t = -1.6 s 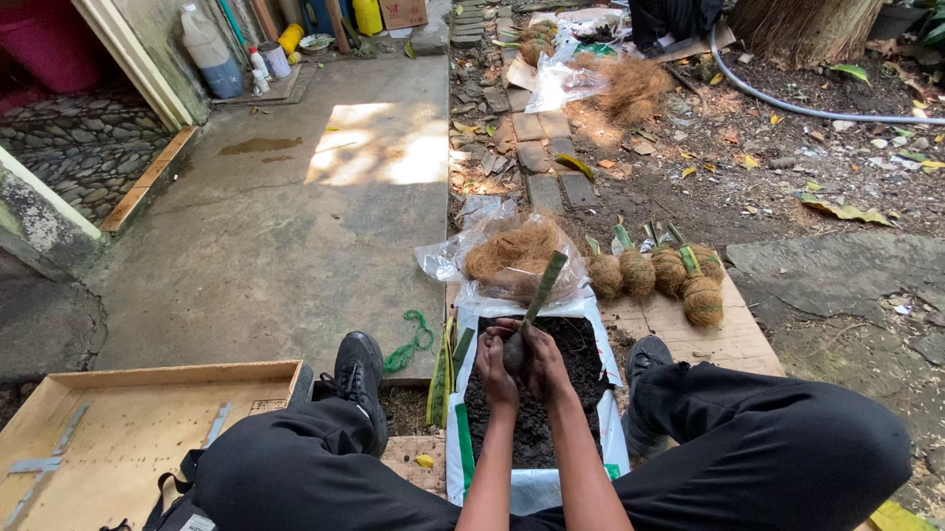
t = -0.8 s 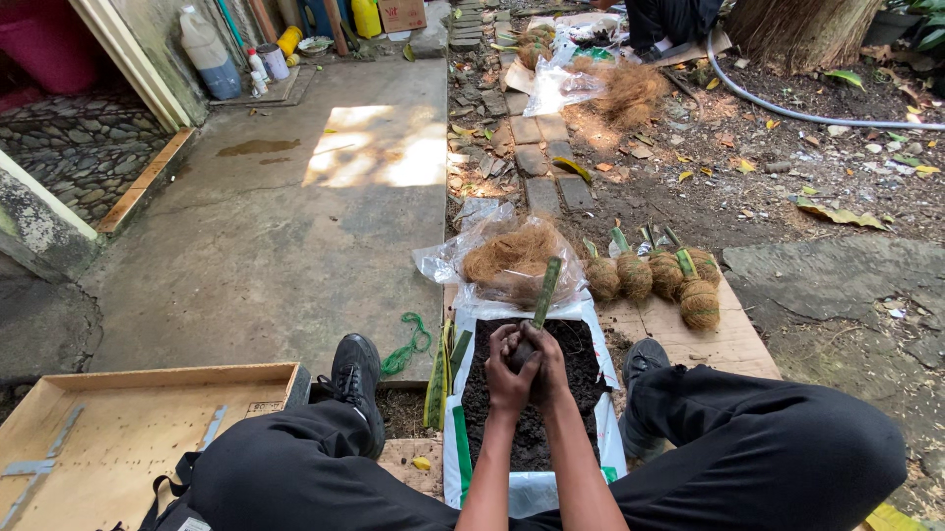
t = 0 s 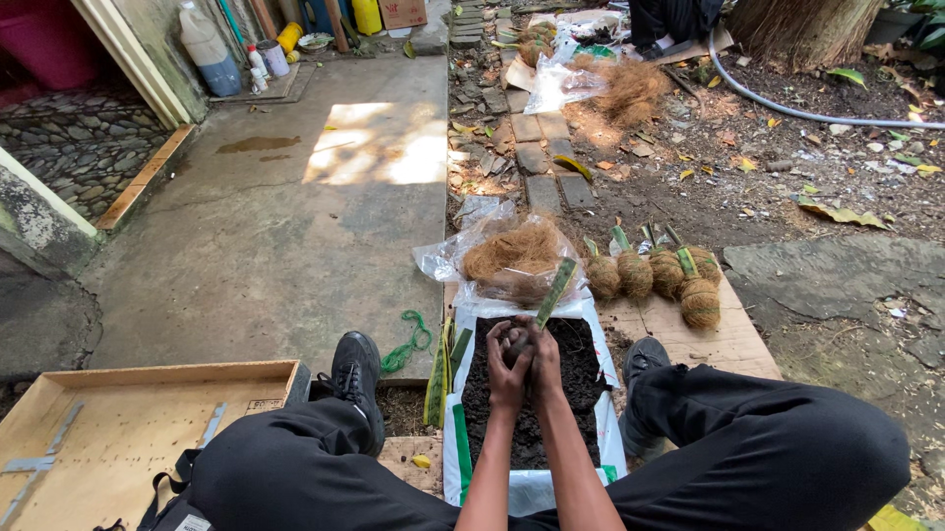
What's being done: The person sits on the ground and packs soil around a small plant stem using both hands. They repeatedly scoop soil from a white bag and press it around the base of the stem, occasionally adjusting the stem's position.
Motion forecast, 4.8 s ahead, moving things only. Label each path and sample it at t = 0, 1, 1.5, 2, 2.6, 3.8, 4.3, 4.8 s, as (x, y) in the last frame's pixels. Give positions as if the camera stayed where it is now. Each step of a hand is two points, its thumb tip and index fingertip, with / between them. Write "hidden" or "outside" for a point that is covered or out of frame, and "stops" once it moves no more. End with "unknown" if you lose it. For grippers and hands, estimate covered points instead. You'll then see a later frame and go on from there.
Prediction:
snake plant cutting with soil ball: (527, 335) (523, 332) (520, 354) (507, 371) (527, 312) (492, 194) (483, 225) (501, 305)
left hand: (531, 349)/(510, 323) (512, 351)/(508, 327) (494, 350)/(507, 354) (477, 346)/(496, 358) (515, 300)/(523, 310) (484, 187)/(482, 197) (478, 224)/(484, 224) (497, 304)/(502, 298)
right hand: (533, 322)/(520, 322) (535, 324)/(512, 321) (526, 327)/(527, 320) (590, 332)/(576, 356) (541, 332)/(556, 319) (497, 227)/(498, 220) (547, 219)/(549, 217) (515, 304)/(511, 303)

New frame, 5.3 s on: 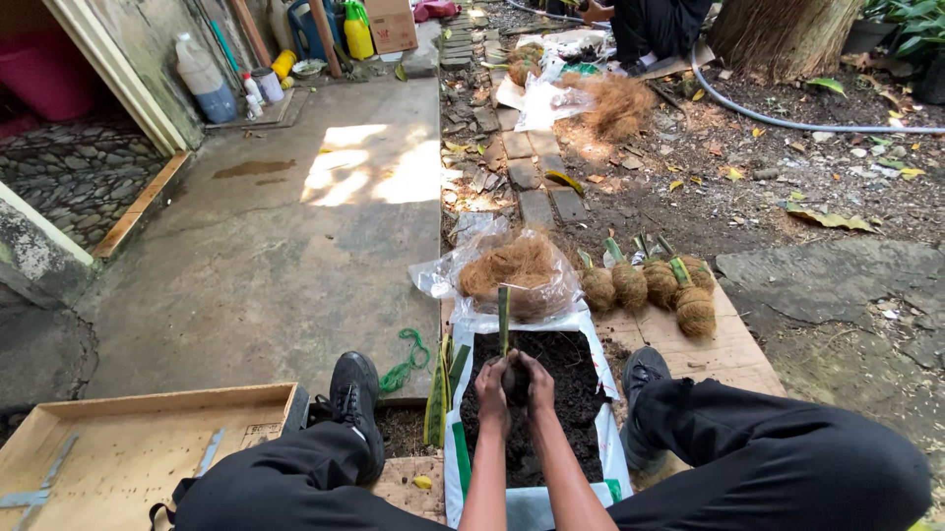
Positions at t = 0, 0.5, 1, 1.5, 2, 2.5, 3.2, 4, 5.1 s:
snake plant cutting with soil ball: (508, 364) (517, 358) (530, 364) (528, 359) (528, 361) (520, 363) (527, 363) stops
left hand: (501, 359)/(510, 353) (524, 359)/(513, 351) (525, 359)/(525, 350) (517, 353)/(515, 336) (520, 357)/(521, 348) (505, 355)/(506, 342) (512, 361)/(506, 346) (502, 355)/(504, 346) (511, 359)/(511, 349)
right hand: (526, 353)/(517, 348) (537, 350)/(529, 347) (566, 351)/(547, 366) (542, 353)/(526, 350) (537, 351)/(522, 353) (517, 357)/(517, 355) (526, 358)/(523, 357) (530, 358)/(526, 353) (542, 360)/(522, 362)

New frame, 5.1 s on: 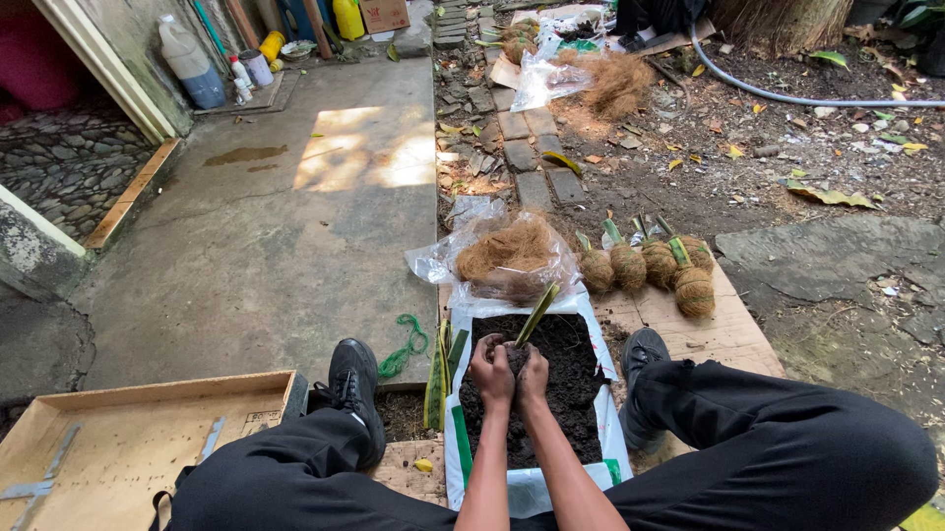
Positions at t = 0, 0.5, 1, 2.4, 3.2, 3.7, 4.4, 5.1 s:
left hand: (498, 345)/(498, 334) (516, 345)/(502, 324) (504, 337)/(493, 326) (491, 335)/(497, 333) (520, 337)/(507, 330) (506, 335)/(510, 341) (478, 342)/(507, 335) (481, 337)/(493, 327)

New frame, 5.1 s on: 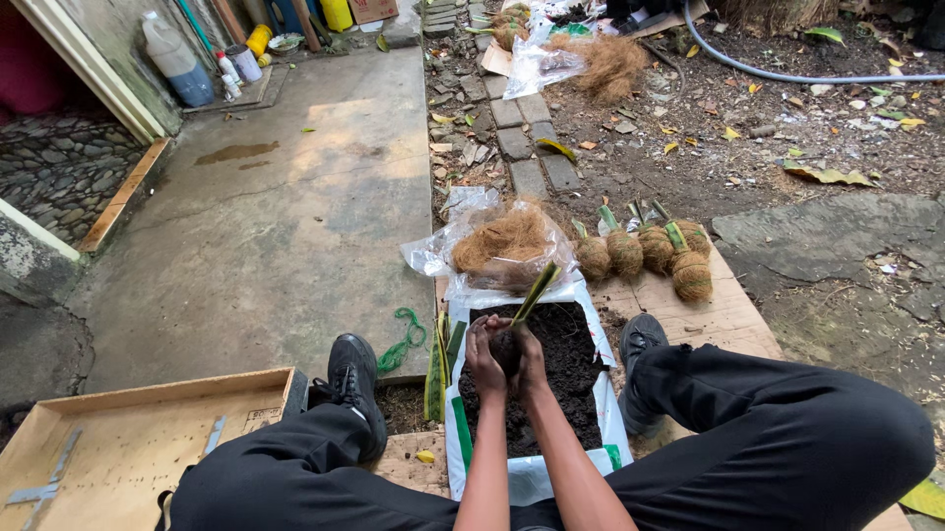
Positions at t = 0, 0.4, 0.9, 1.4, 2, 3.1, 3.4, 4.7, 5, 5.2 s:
snake plant cutting with soil ball: (511, 335) (510, 339) (515, 336) (513, 336) (510, 335) (528, 338) (524, 336) (528, 342) (524, 346) (521, 347)
left hand: (477, 328)/(488, 317) (481, 330)/(492, 323) (506, 330)/(498, 318) (495, 329)/(494, 323) (494, 330)/(495, 324) (524, 338)/(505, 314) (508, 335)/(497, 323) (509, 343)/(502, 325) (501, 344)/(499, 329) (498, 347)/(493, 331)
right hand: (522, 321)/(502, 324) (512, 325)/(504, 329) (518, 326)/(508, 328) (514, 325)/(506, 324) (519, 323)/(507, 327) (527, 324)/(518, 329) (518, 324)/(508, 331) (530, 327)/(521, 336) (526, 323)/(516, 330) (523, 323)/(514, 331)

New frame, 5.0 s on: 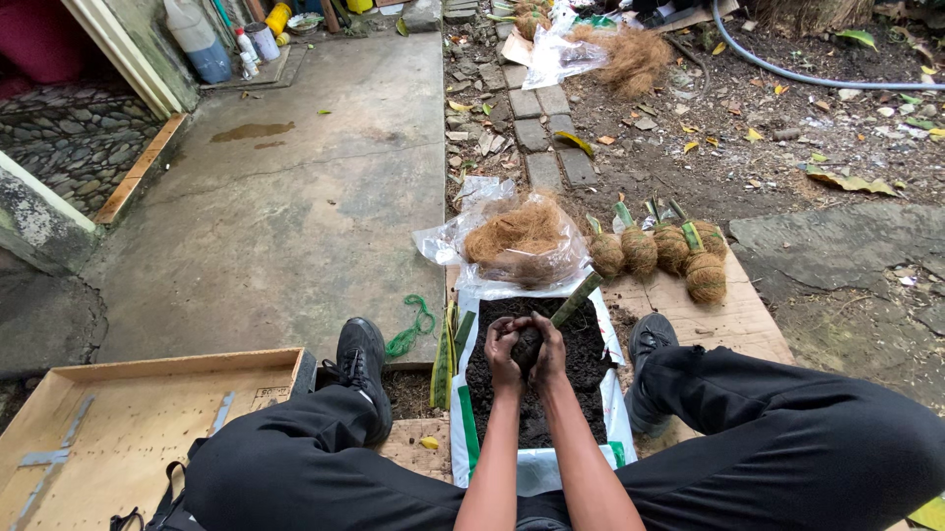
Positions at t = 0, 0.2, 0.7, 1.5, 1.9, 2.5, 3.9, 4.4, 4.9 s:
left hand: (512, 335)/(510, 320) (508, 337)/(504, 321) (534, 337)/(527, 313) (535, 336)/(525, 307) (511, 323)/(527, 311) (513, 322)/(520, 311) (518, 327)/(522, 314) (533, 336)/(522, 309) (532, 333)/(511, 307)

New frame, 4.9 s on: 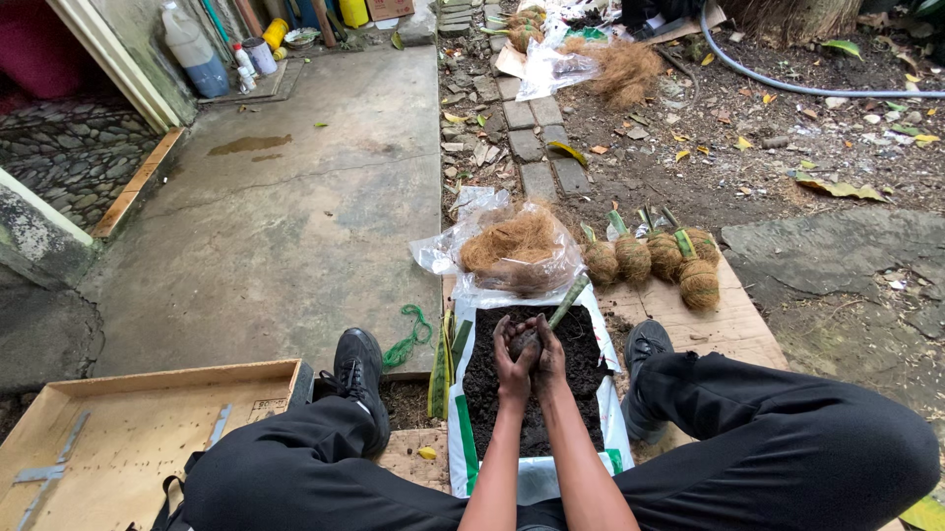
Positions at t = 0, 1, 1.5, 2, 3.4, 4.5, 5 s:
right hand: (542, 319)/(531, 325) (557, 317)/(526, 306) (553, 321)/(548, 302) (555, 322)/(563, 304) (534, 323)/(531, 318) stops

